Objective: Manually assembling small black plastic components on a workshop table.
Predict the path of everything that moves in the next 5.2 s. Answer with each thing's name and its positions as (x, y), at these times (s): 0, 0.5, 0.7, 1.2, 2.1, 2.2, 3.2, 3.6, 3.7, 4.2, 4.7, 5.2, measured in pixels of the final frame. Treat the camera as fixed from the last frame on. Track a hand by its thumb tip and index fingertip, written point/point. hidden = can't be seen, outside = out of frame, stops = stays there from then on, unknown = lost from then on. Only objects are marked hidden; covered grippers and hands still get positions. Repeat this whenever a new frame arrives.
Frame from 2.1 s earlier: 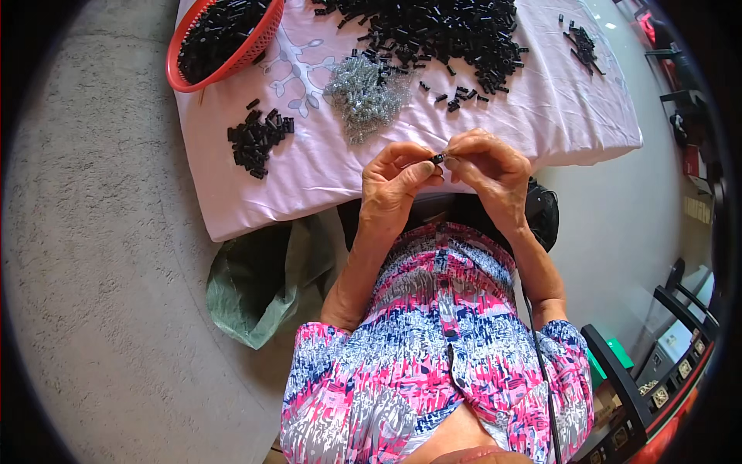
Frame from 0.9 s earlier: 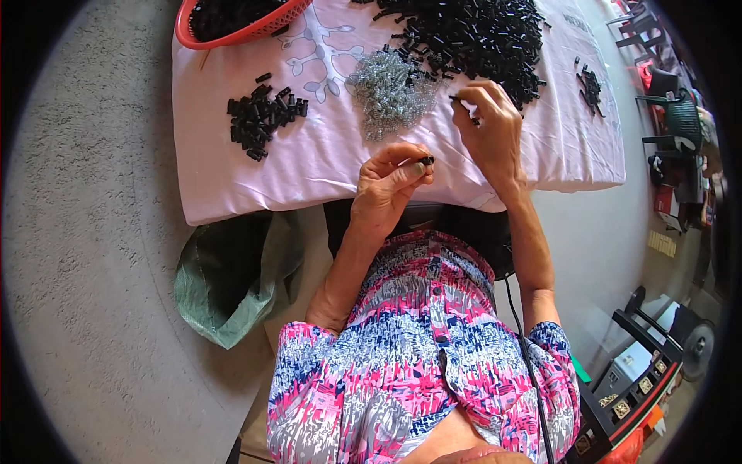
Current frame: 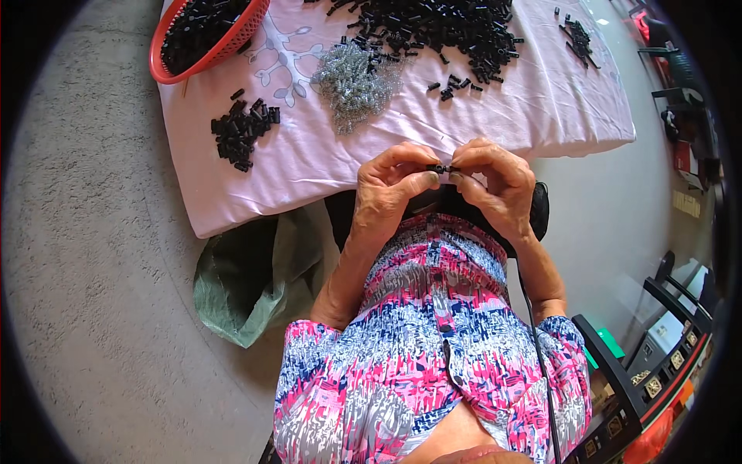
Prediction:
small black plastic piece: (435, 168) (439, 177) (441, 181) (440, 184) (442, 208) (442, 209) hidden hidden hidden hidden hidden hidden
small black plastic piece: (453, 169) (450, 179) (448, 184) (445, 191) (441, 219) (442, 220) hidden hidden hidden hidden hidden hidden
left hand: (430, 180)/(430, 159) (438, 185)/(437, 167) (435, 188)/(434, 173) (437, 192)/(440, 172) (433, 209)/(442, 163) (433, 211)/(444, 165) (243, 128)/(238, 123) (342, 97)/(340, 91) (398, 95)/(396, 90) (399, 40)/(403, 36) (425, 51)/(423, 44) (407, 144)/(398, 131)
right hand: (457, 180)/(455, 164) (461, 186)/(457, 174) (460, 189)/(456, 178) (450, 201)/(454, 185) (434, 230)/(440, 194) (433, 228)/(442, 196) (463, 159)/(467, 137) (461, 146)/(461, 135) (461, 146)/(461, 136) (459, 147)/(458, 137) (458, 146)/(455, 137) (433, 107)/(429, 98)

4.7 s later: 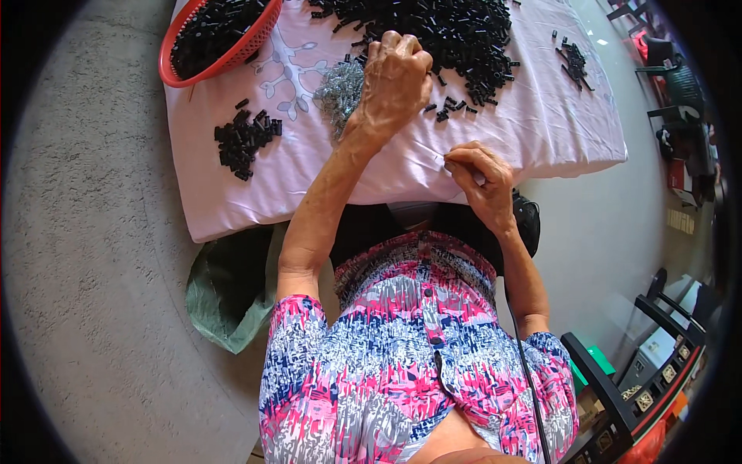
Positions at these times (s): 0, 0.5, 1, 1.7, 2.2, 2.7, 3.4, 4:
small black plastic piece: hidden (398, 154) (402, 153) (413, 163) (411, 169) (421, 178) (381, 156) (406, 166)
small metal spring: hidden hidden hidden (422, 161) (427, 171) (425, 176) hidden hidden
left hand: (426, 72)/(424, 66) (404, 163)/(396, 149) (405, 164)/(399, 149) (407, 174)/(406, 159) (410, 180)/(407, 164) (415, 188)/(418, 172) (365, 161)/(371, 144) (394, 172)/(401, 159)
right hand: (452, 166)/(449, 157) (430, 128)/(427, 119) (413, 110)/(409, 101) (436, 169)/(427, 161) (440, 181)/(433, 166) (433, 186)/(430, 164) (441, 117)/(427, 101) (444, 182)/(439, 167)

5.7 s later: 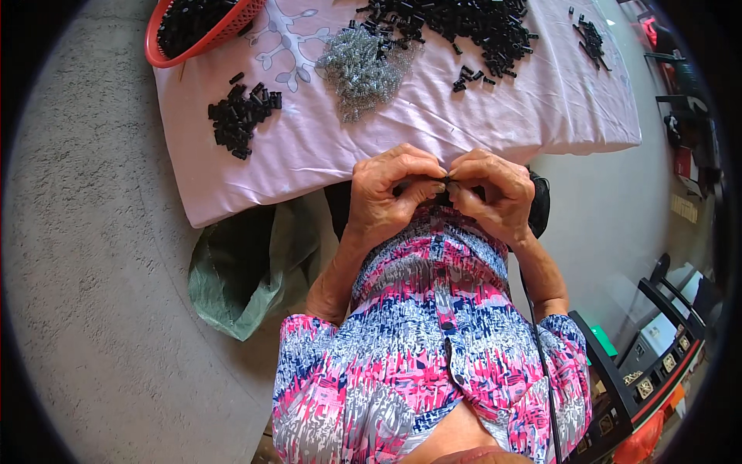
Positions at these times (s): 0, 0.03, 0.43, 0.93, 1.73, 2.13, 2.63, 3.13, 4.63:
small black plastic piece: (444, 180) (444, 180) (442, 177) (443, 199) (444, 201) (447, 210) (434, 194) hidden hidden
small black plastic piece: (450, 181) (450, 181) (447, 186) (443, 212) (445, 213) (447, 222) (434, 206) hidden hidden
left hand: (436, 185)/(437, 173) (435, 186)/(438, 173) (437, 182)/(442, 163) (436, 199)/(436, 158) (434, 200)/(433, 160) (437, 209)/(440, 169) (423, 197)/(431, 158) (233, 104)/(227, 100) (419, 56)/(422, 48)
right hand: (457, 186)/(454, 173) (456, 187)/(453, 174) (450, 200)/(458, 179) (438, 219)/(442, 185) (435, 223)/(441, 186) (437, 226)/(443, 197) (438, 226)/(446, 165) (462, 164)/(465, 143) (472, 148)/(470, 138)

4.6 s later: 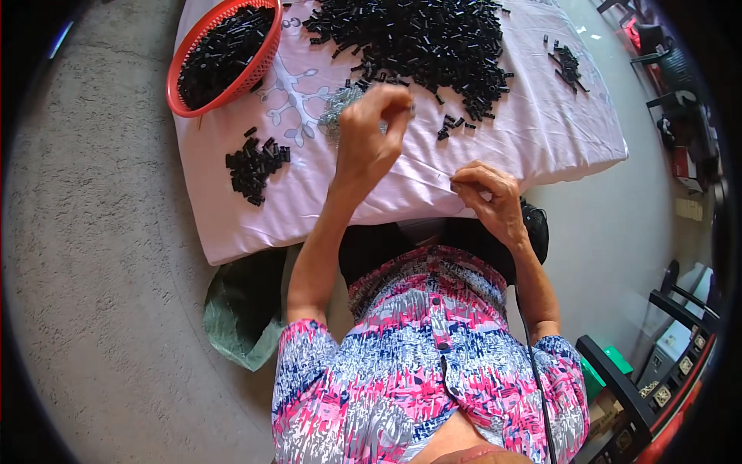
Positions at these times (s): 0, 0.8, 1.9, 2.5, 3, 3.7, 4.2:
small black plastic piece: hidden hidden hidden hidden hidden (417, 133) (427, 179)
small black plastic piece: (412, 110) (381, 172) hidden hidden hidden hidden hidden
left hand: (406, 110)/(407, 103) (379, 173)/(379, 157) (411, 68)/(411, 63) (404, 64)/(404, 57) (447, 148)/(442, 139) (425, 135)/(419, 130) (421, 186)/(422, 169)
right hand: (459, 189)/(457, 180) (422, 106)/(421, 100) (469, 129)/(464, 114) (469, 129)/(469, 119) (460, 137)/(458, 131) (469, 145)/(463, 136) (456, 183)/(451, 172)

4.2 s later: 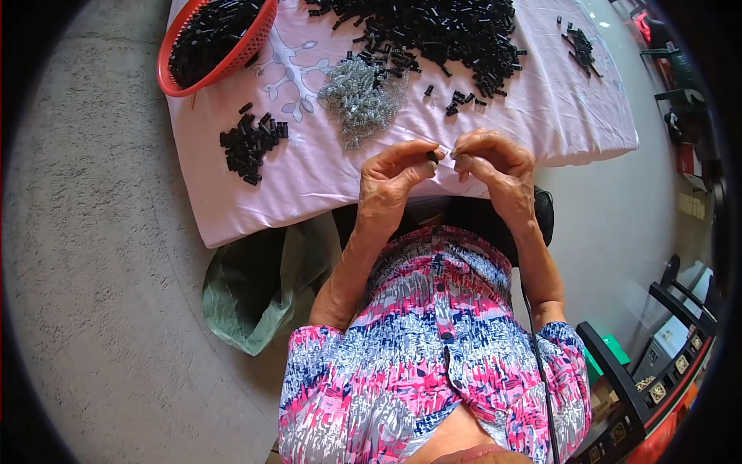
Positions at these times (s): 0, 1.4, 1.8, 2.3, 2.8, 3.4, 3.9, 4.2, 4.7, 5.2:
small black plastic piece: (432, 157) (397, 154) (400, 152) (402, 154) (429, 167) (440, 178) (441, 182) (444, 187) (445, 198) (440, 199)
small black plastic piece: hidden hidden hidden hidden (457, 166) (453, 181) (453, 184) (453, 188) (451, 200) (443, 210)
left hand: (427, 164)/(428, 147) (379, 160)/(392, 144) (386, 159)/(395, 145) (392, 162)/(395, 146) (410, 172)/(420, 159) (427, 183)/(432, 169) (437, 191)/(437, 174) (439, 196)/(440, 180) (438, 201)/(441, 188) (435, 204)/(436, 174)
right hand: (464, 162)/(459, 150) (440, 101)/(441, 91) (440, 94)/(438, 86) (439, 89)/(428, 79) (464, 171)/(457, 158) (459, 188)/(461, 176) (459, 192)/(462, 180) (463, 195)/(461, 184) (457, 203)/(456, 194) (442, 220)/(452, 189)

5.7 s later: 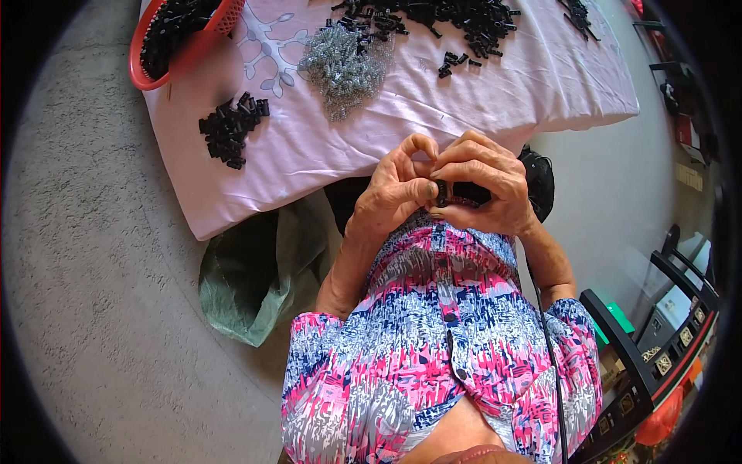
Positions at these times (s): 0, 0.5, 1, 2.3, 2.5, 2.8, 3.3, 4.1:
small black plastic piece: (441, 188) (445, 192) (394, 160) hidden hidden hidden hidden hidden
small black plastic piece: (441, 201) (444, 204) (396, 167) hidden hidden hidden hidden hidden
small black plastic piece: hidden hidden hidden hidden hidden (391, 72) (390, 127) (420, 135)
left hand: (431, 188)/(433, 146) (436, 195)/(443, 155) (389, 166)/(392, 147) (376, 1)/outside (371, 2)/outside (392, 79)/(386, 66) (390, 137)/(380, 119) (407, 145)/(405, 130)
right hand: (436, 209)/(441, 175) (434, 206)/(448, 183) (452, 103)/(452, 89) (475, 86)/(476, 74) (474, 87)/(475, 74) (467, 84)/(467, 72) (433, 71)/(422, 57) (443, 140)/(439, 126)

